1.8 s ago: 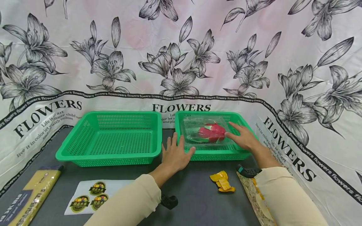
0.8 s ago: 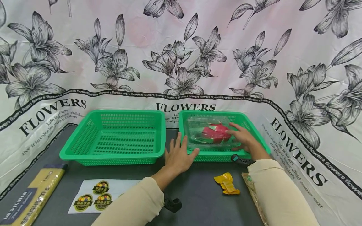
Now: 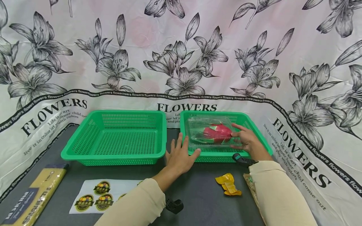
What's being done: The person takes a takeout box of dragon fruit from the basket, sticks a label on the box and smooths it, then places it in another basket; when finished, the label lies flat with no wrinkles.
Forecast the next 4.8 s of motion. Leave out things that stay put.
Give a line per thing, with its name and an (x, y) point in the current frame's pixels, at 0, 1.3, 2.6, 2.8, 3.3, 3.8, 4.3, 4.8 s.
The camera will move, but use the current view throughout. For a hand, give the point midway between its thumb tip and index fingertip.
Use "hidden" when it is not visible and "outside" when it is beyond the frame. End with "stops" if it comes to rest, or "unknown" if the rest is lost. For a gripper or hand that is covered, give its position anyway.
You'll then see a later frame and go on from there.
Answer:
clear plastic takeout box of dragon fruit: (213, 132) (219, 124) (222, 127) (219, 130) (216, 139) (210, 152) (204, 167) (197, 179)
right hand: (234, 128) (245, 122) (254, 123) (253, 126) (253, 135) (248, 149) (245, 162) (236, 174)

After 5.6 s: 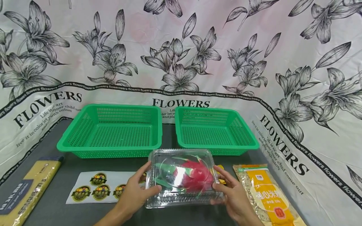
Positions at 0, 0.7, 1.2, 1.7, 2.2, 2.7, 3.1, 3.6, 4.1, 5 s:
right hand: (215, 173) (213, 178) (212, 178) (217, 165) (213, 155) (210, 155) (207, 155) (204, 156) (202, 157) (200, 158)

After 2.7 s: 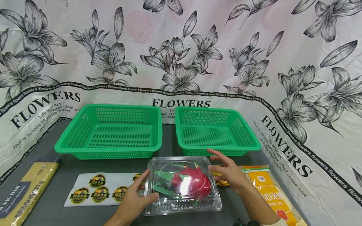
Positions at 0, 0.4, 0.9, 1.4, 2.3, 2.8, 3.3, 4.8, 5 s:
right hand: (211, 156) (208, 156) (205, 157) (203, 158) stops

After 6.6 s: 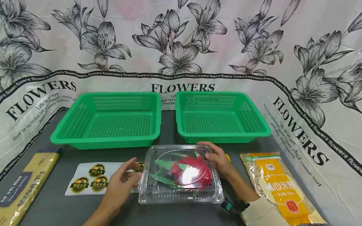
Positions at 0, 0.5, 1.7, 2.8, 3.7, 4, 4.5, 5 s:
round black and gold label sticker: (97, 170) (97, 170) (97, 170) (97, 172) (89, 172) (88, 170) (90, 169) (98, 166)
left hand: (142, 164) (103, 156) (103, 164) (101, 165) (96, 165) (95, 163) (97, 164) (107, 161)

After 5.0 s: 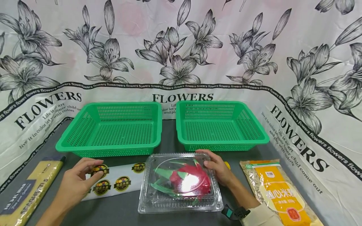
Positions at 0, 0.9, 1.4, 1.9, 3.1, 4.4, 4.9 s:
round black and gold label sticker: (100, 170) (125, 164) (143, 165) (153, 165) (180, 171) stops
left hand: (108, 166) (133, 159) (151, 162) (162, 162) (189, 168) stops

